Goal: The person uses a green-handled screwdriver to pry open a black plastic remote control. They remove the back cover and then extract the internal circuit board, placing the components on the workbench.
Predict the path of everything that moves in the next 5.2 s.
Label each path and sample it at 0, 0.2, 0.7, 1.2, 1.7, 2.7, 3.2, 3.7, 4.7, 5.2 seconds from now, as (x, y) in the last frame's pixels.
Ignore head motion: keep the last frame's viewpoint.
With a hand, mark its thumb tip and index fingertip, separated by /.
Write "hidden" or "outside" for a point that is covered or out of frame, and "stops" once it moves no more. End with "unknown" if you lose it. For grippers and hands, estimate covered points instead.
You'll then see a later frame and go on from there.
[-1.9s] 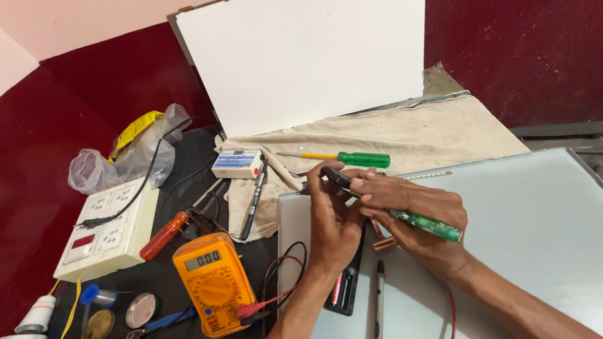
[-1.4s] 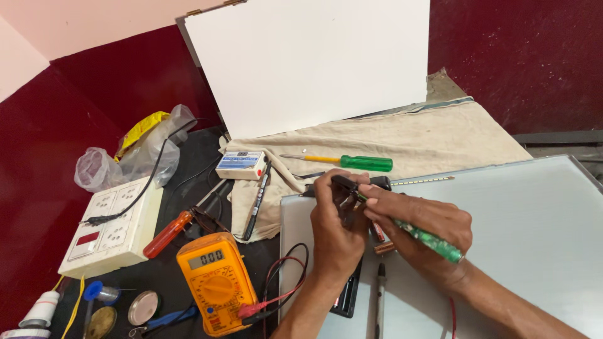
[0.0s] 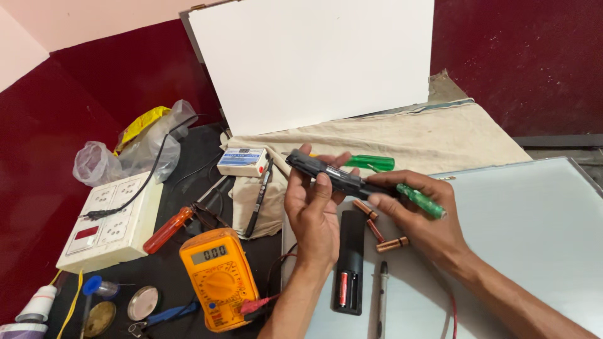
black plastic remote control: (341, 177) (341, 172) (343, 187) (352, 191) (345, 192) (346, 191) (356, 177) (366, 165) (348, 184) (346, 185)
green tester screwdriver with green shaft: (415, 197) (405, 209) (407, 216) (418, 209) (403, 224) (421, 205) hidden hidden (427, 194) (436, 197)
left hand: (324, 175)/(311, 147) (333, 174)/(316, 148) (354, 178)/(319, 150) (371, 190)/(340, 168) (371, 196)/(344, 179) (358, 183)/(336, 176) unknown
right hand: (372, 199)/(370, 179) (375, 199)/(379, 180) (385, 200)/(375, 174) (381, 201)/(376, 184) (368, 207)/(368, 187) (389, 189)/(386, 175) unknown

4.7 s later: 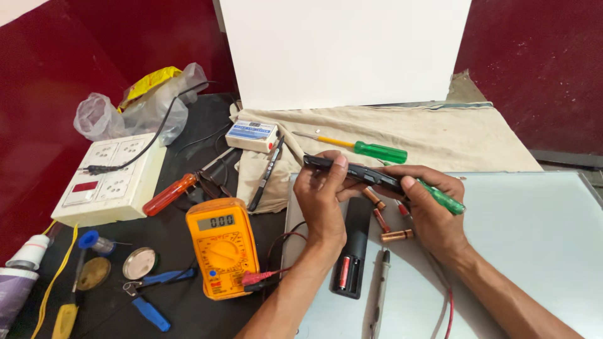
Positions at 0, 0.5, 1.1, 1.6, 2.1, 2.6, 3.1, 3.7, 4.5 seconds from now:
black plastic remote control: (356, 173) (355, 174) (383, 172) (367, 172) (354, 174) (358, 176) (368, 177) (375, 174) (376, 175)
green tester screwdriver with green shaft: (433, 193) (444, 197) (457, 172) (445, 193) (419, 224) (437, 217) (442, 211) (443, 197) (411, 234)
left hand: (341, 159)/(340, 156) (330, 158)/(330, 157) (371, 181)/(350, 143) (373, 178)/(352, 149) (365, 184)/(353, 149) (362, 185)/(349, 143) (366, 187)/(358, 142) (369, 182)/(367, 148) (373, 189)/(368, 151)
right hand: (407, 181)/(390, 170) (420, 179)/(391, 169) (433, 154)/(418, 162) (417, 173)/(410, 150) (394, 207)/(388, 193) (411, 195)/(400, 186) (413, 192)/(407, 182) (408, 183)/(403, 175) (384, 204)/(390, 188)

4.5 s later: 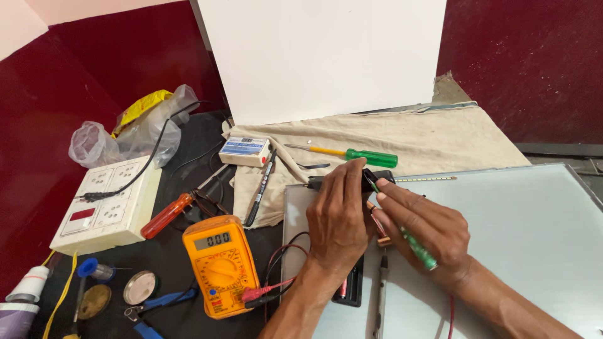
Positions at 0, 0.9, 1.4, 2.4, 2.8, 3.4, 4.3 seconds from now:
black plastic remote control: (368, 180) (367, 183) (365, 187) (361, 176) (366, 169) (334, 168) (327, 167)
green tester screwdriver with green shaft: (407, 235) (397, 237) (396, 244) (413, 191) (421, 190) (430, 183) (411, 203)
left hand: (367, 193)/(359, 157) (369, 194)/(361, 163) (366, 193)/(359, 164) (363, 195)/(346, 142) (350, 195)/(322, 144) (351, 175)/(335, 160) (337, 170)/(318, 151)
right hand: (379, 208)/(382, 192) (372, 210)/(375, 193) (370, 208)/(373, 193) (380, 191)/(379, 172) (391, 186)/(390, 167) (408, 180)/(402, 150) (387, 200)/(381, 186)

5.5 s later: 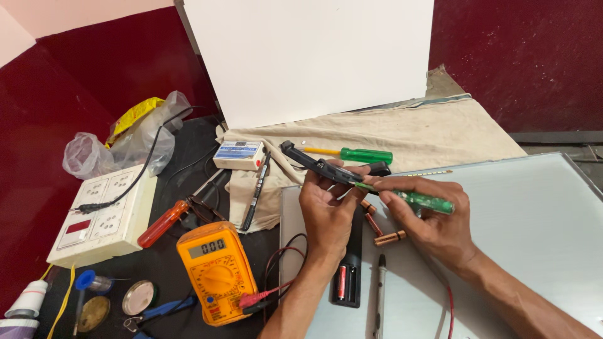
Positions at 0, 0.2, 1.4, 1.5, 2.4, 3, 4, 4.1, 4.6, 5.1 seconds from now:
green tester screwdriver with green shaft: (410, 197) (409, 198) (417, 210) (417, 210) (413, 206) (405, 207) (407, 215) (403, 232) (394, 223) (398, 215)
left hand: (363, 186)/(340, 164) (367, 189)/(345, 168) (342, 175)/(335, 163) (345, 176)/(335, 163) (360, 184)/(337, 165) (366, 188)/(343, 169) (365, 191)/(345, 173) (363, 191)/(343, 175) (367, 193)/(348, 177) (371, 193)/(354, 179)
right hand: (385, 197)/(378, 184) (383, 198)/(378, 185) (391, 200)/(385, 194) (389, 199)/(383, 194) (386, 200)/(382, 192) (379, 203)/(375, 192) (381, 201)/(375, 188) (376, 213)/(372, 202) (367, 214)/(365, 196) (365, 216)/(365, 195)

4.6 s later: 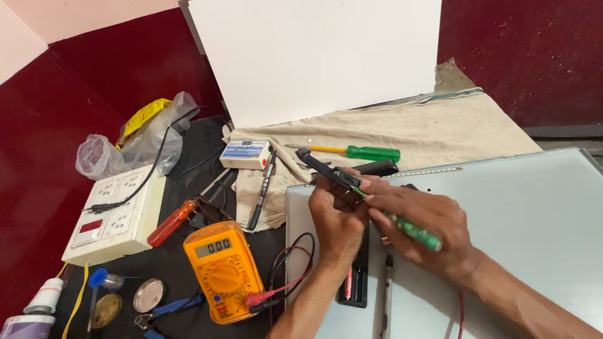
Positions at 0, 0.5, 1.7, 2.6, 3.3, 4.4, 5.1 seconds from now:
black plastic remote control: (337, 175) (341, 177) (337, 181) (337, 183) (344, 181) (347, 184) (353, 190)
green tester screwdriver with green shaft: (401, 222) (405, 214) (396, 233) (407, 203) (384, 243) (426, 189) (409, 191)
left hand: (374, 191)/(354, 175) (378, 191)/(360, 177) (370, 193)/(354, 175) (378, 199)/(357, 178) (371, 189)/(358, 177) (386, 202)/(369, 167) (383, 193)/(375, 170)
right hand: (374, 213)/(371, 194) (372, 214)/(371, 193) (370, 222)/(365, 206) (380, 204)/(370, 187) (372, 227)/(362, 205) (396, 194)/(395, 172) (399, 205)/(379, 176)

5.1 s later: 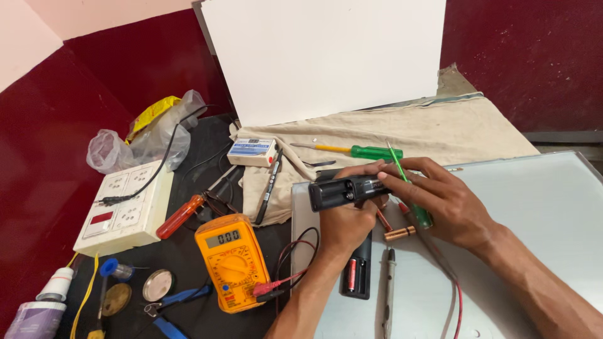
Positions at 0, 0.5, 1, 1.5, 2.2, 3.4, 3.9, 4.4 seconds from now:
black plastic remote control: (356, 188) (354, 189) (350, 179) (342, 182) (352, 185) (347, 189) stops
green tester screwdriver with green shaft: (411, 190) (400, 192) (404, 188) (402, 198) (411, 181) (396, 217) stops
left hand: (385, 192)/(378, 169) (379, 191)/(373, 170) (376, 184)/(351, 157) (367, 180)/(335, 161) (379, 187)/(348, 164) (367, 187)/(346, 174) stops
right hand: (400, 203)/(382, 175) (395, 207)/(376, 180) (396, 205)/(381, 177) (390, 207)/(376, 182) (395, 188)/(385, 175) (378, 212)/(377, 200) (380, 215)/(375, 202) (390, 217)/(375, 206)

